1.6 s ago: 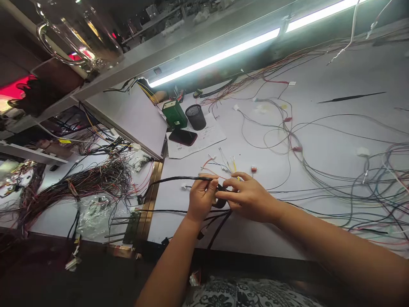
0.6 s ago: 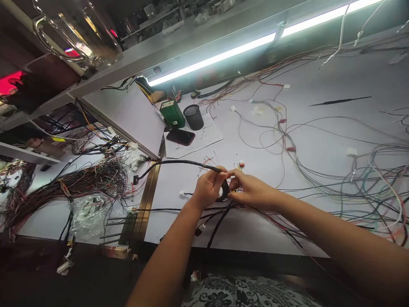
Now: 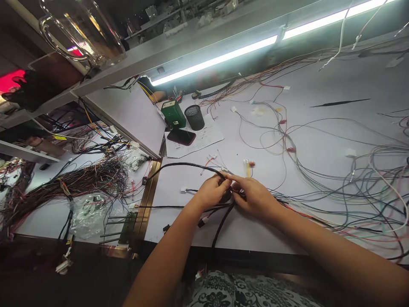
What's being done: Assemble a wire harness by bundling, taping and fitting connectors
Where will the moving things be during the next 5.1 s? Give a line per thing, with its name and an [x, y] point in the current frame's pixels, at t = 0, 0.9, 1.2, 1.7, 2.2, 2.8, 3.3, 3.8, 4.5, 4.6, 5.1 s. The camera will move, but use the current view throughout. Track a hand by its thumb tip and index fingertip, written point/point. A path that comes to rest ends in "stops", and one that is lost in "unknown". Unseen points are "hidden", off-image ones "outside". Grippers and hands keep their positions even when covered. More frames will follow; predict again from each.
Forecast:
black tape roll: [228, 194] [238, 184] [240, 182] hidden hidden [280, 163] stops
multicolored wire harness: [234, 200] [238, 199] [238, 198] [237, 200] [235, 201] [238, 198] [239, 199] [239, 210] [239, 217] [237, 218] [235, 218]
left hand: [232, 179]/[235, 182] [238, 188]/[231, 194] [238, 188]/[233, 202] [233, 191]/[232, 195] [232, 189]/[233, 196] [225, 195]/[228, 194] [225, 195]/[225, 196] [236, 227]/[233, 210] [209, 229]/[220, 222] [209, 226]/[220, 219] [218, 226]/[219, 213]
right hand: [237, 194]/[227, 177] [241, 188]/[233, 179] [243, 186]/[235, 178] [236, 189]/[234, 191] [243, 206]/[241, 215] [261, 194]/[253, 190] [253, 209]/[247, 205] [259, 216]/[249, 211] [253, 223]/[249, 217] [252, 222]/[246, 219] [256, 224]/[241, 219]

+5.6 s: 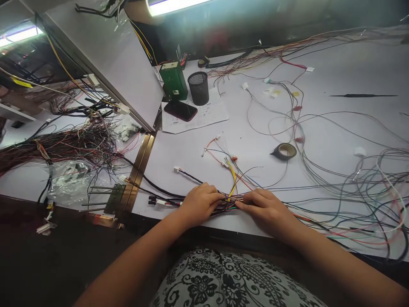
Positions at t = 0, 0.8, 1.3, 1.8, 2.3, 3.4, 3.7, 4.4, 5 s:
multicolored wire harness: [230, 203] [231, 202] [230, 199] [232, 199] [231, 196] [231, 194] [231, 194] [234, 193] [235, 195]
left hand: [222, 201]/[225, 199] [221, 192]/[220, 196] [221, 192]/[222, 193] [228, 192]/[227, 192] [215, 195]/[216, 198] [223, 202]/[219, 200] [220, 192]/[213, 194] [226, 191]/[224, 193] [229, 195]/[222, 196]
right hand: [249, 206]/[236, 204] [249, 208]/[242, 207] [252, 208]/[243, 203] [248, 206]/[244, 203] [256, 218]/[244, 210] [245, 200]/[247, 203] [246, 201]/[248, 204] [260, 207]/[253, 206] [251, 198]/[250, 199]

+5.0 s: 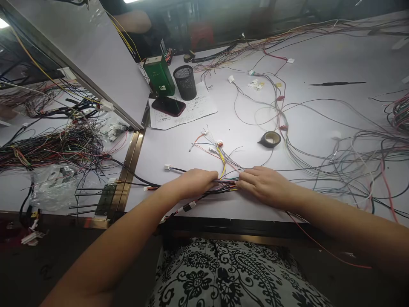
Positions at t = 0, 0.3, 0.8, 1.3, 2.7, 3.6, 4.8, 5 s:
left hand: [219, 185]/[213, 186] [219, 185]/[214, 185] [218, 191]/[210, 189] [213, 193]/[211, 191] [222, 190]/[216, 186] [224, 198]/[216, 188] [217, 195]/[215, 191] [217, 197]/[215, 193]
right hand: [240, 185]/[240, 187] [236, 191]/[234, 191] [239, 191]/[242, 194] [232, 196]/[229, 187] [234, 201]/[229, 191] [247, 177]/[240, 186] [235, 183]/[226, 198] [237, 187]/[226, 200]

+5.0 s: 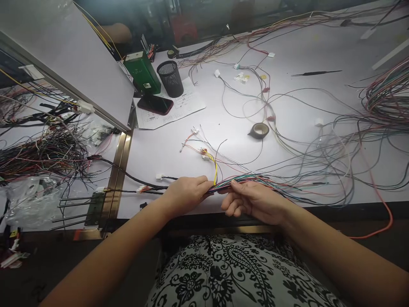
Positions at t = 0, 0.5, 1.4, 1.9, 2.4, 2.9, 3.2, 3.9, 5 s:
multicolored wire harness: [219, 187] [219, 189] [218, 191] [216, 191] [216, 192] stops
left hand: [211, 193]/[209, 189] [210, 195]/[210, 191] [204, 194]/[211, 190] [186, 204]/[195, 187] [170, 194]/[181, 180] [214, 199]/[213, 190] [202, 203]/[200, 190] [198, 198]/[202, 194] [216, 184]/[216, 184]
right hand: [230, 181]/[220, 194] [233, 184]/[224, 205] [228, 198]/[228, 219] [226, 191]/[221, 192] [226, 193]/[223, 196] [226, 197]/[222, 196] [226, 196]/[219, 189] [224, 193]/[218, 191] [224, 195]/[223, 193]

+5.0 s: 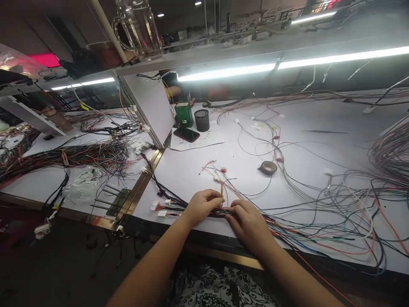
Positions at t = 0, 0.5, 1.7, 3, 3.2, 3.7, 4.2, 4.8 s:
left hand: [224, 200]/[224, 201] [215, 201]/[220, 199] [211, 184]/[213, 180] [216, 193]/[221, 195] [216, 198]/[226, 193] [245, 247]/[266, 233] [208, 222]/[221, 197] [202, 179]/[202, 176]
right hand: [229, 214]/[229, 213] [234, 211]/[228, 202] [220, 196]/[217, 191] [220, 184]/[217, 188] [221, 182]/[219, 187] [224, 181]/[222, 180] [222, 189]/[221, 181] [225, 185]/[227, 173]

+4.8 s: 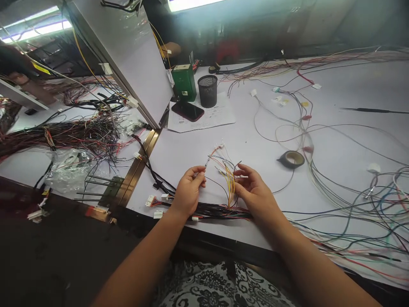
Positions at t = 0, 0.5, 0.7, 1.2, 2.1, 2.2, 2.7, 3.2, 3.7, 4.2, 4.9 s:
multicolored wire harness: [229, 211] [225, 211] [228, 211] [229, 210] [227, 211] [228, 212] [229, 211] [215, 212] [209, 213] [212, 214] [217, 212]
left hand: [206, 173]/[205, 169] [193, 176]/[192, 167] [203, 175]/[203, 175] [232, 195]/[236, 193] [228, 189]/[223, 179] [230, 194]/[223, 183] [221, 191]/[214, 182] [196, 174]/[195, 168] [194, 190]/[200, 186] [194, 190]/[198, 188] [205, 197]/[203, 193]
right hand: [234, 183]/[238, 167] [231, 203]/[227, 192] [231, 199]/[230, 190] [234, 198]/[234, 185] [230, 202]/[232, 193] [229, 201]/[233, 194] [235, 197]/[230, 188] [215, 192]/[211, 184] [211, 194]/[212, 195] [214, 202]/[212, 208] [213, 201]/[209, 204]

